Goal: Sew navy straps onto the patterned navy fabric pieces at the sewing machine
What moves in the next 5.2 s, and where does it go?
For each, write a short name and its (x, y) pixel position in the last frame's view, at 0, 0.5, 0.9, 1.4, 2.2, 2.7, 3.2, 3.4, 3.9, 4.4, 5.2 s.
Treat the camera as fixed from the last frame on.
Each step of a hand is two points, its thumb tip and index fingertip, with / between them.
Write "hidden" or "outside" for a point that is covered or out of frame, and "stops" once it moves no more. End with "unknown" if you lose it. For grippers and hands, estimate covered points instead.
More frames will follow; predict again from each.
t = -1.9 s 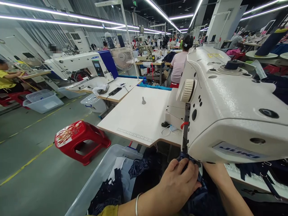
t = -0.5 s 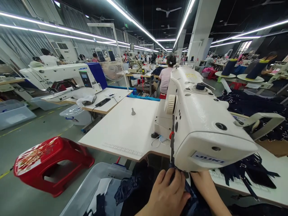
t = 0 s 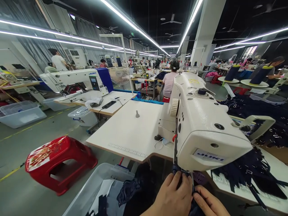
patterned navy fabric piece: (194, 203) outside (188, 213) (195, 212) (196, 211) (204, 207) (211, 210) (188, 200) (190, 213) stops
left hand: (192, 194)/(191, 178) outside (181, 194)/(189, 184) (188, 194)/(190, 180) (189, 193)/(189, 176) (191, 194)/(190, 177) outside/(192, 183) (165, 182)/(167, 172) (176, 191)/(187, 183) (177, 190)/(186, 183) (179, 190)/(187, 181)

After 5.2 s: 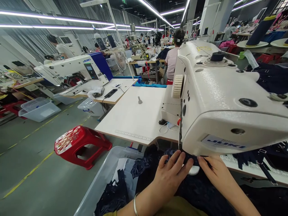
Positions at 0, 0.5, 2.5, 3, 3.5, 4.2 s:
patterned navy fabric piece: (196, 189) (195, 190) (197, 185) (202, 186) (202, 193) (193, 200)
navy strap with slider: hidden hidden hidden (129, 160) (169, 162) (192, 168)
left hand: (183, 170)/(191, 162) (182, 168)/(192, 162) (161, 174)/(153, 181) (120, 158)/(118, 160) (164, 152)/(162, 152) (191, 178)/(192, 172)

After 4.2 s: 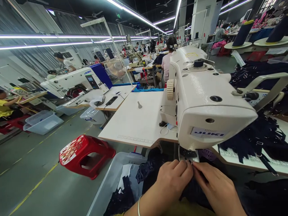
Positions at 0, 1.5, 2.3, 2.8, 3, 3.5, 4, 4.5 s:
patterned navy fabric piece: (194, 192) (189, 185) (190, 184) (201, 189) (199, 191) (175, 173) (175, 169) (191, 179)
navy strap with slider: (191, 163) hidden hidden (193, 176) (197, 175) (216, 181) (213, 177) (198, 154)
left hand: (190, 172)/(192, 167) (178, 171)/(178, 171) (181, 174)/(182, 175) (195, 185)/(195, 184) (196, 187)/(196, 186) (199, 187)/(197, 186) (199, 185)/(199, 183) (185, 162)/(188, 157)
right hand: (196, 169)/(192, 165) (203, 181)/(201, 185) (196, 173)/(194, 180) (197, 178)/(191, 179) (198, 177)/(194, 177) (203, 185)/(205, 188) (202, 182)/(203, 184) (193, 158)/(193, 158)

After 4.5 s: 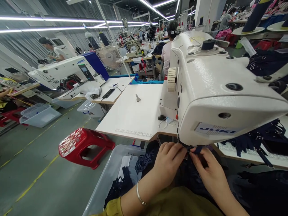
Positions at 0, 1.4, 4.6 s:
patterned navy fabric piece: (189, 174) (202, 178) (147, 160)
left hand: (184, 158)/(187, 152) (195, 164)/(192, 149) (179, 173)/(180, 181)
right hand: (192, 153)/(192, 152) (194, 137)/(190, 141) (215, 167)/(212, 169)

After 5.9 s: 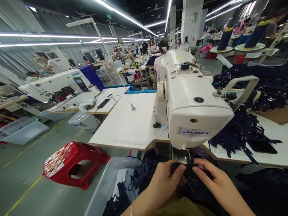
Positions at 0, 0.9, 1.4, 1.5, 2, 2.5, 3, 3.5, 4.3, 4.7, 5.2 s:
patterned navy fabric piece: (196, 183) (192, 184) (193, 184) (193, 184) (193, 184) (194, 182) (198, 177) (177, 173) (192, 180) (192, 180) (192, 171)
left hand: (184, 166)/(186, 171) (183, 171)/(184, 158) (182, 170)/(184, 157) (182, 170)/(184, 157) (183, 170)/(182, 157) (182, 168)/(182, 157) (186, 169)/(183, 161) (143, 153)/(145, 148) (173, 169)/(183, 159) (174, 168)/(183, 159) (171, 165)/(182, 154)
right hand: (194, 168)/(190, 165) (189, 152)/(187, 153) (189, 151)/(187, 153) (189, 151)/(187, 153) (188, 152)/(185, 152) (191, 151)/(192, 153) (209, 165)/(207, 164) (188, 155)/(187, 157) (190, 149)/(191, 152) (189, 149)/(190, 152) (203, 143)/(202, 146)

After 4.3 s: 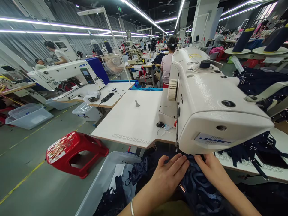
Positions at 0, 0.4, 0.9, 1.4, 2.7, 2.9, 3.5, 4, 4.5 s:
patterned navy fabric piece: (196, 186) (197, 186) (198, 177) (203, 181) (204, 187) (200, 187) (201, 190) (201, 187) (203, 185)
navy strap with slider: hidden hidden hidden hidden (208, 156) (201, 158) (192, 160) stops
left hand: (177, 172)/(188, 163) (178, 171)/(188, 163) (175, 167)/(188, 158) (176, 168)/(192, 160) (195, 175)/(195, 168) (188, 176)/(192, 171) (189, 180)/(196, 174) (189, 179)/(197, 170) (194, 179)/(197, 167)
right hand: (196, 153)/(196, 156) (195, 153)/(195, 155) (211, 148)/(208, 151) (243, 138)/(245, 141) (214, 146)/(206, 152) (204, 149)/(202, 151) (193, 153)/(193, 153) (193, 154)/(189, 149) unknown

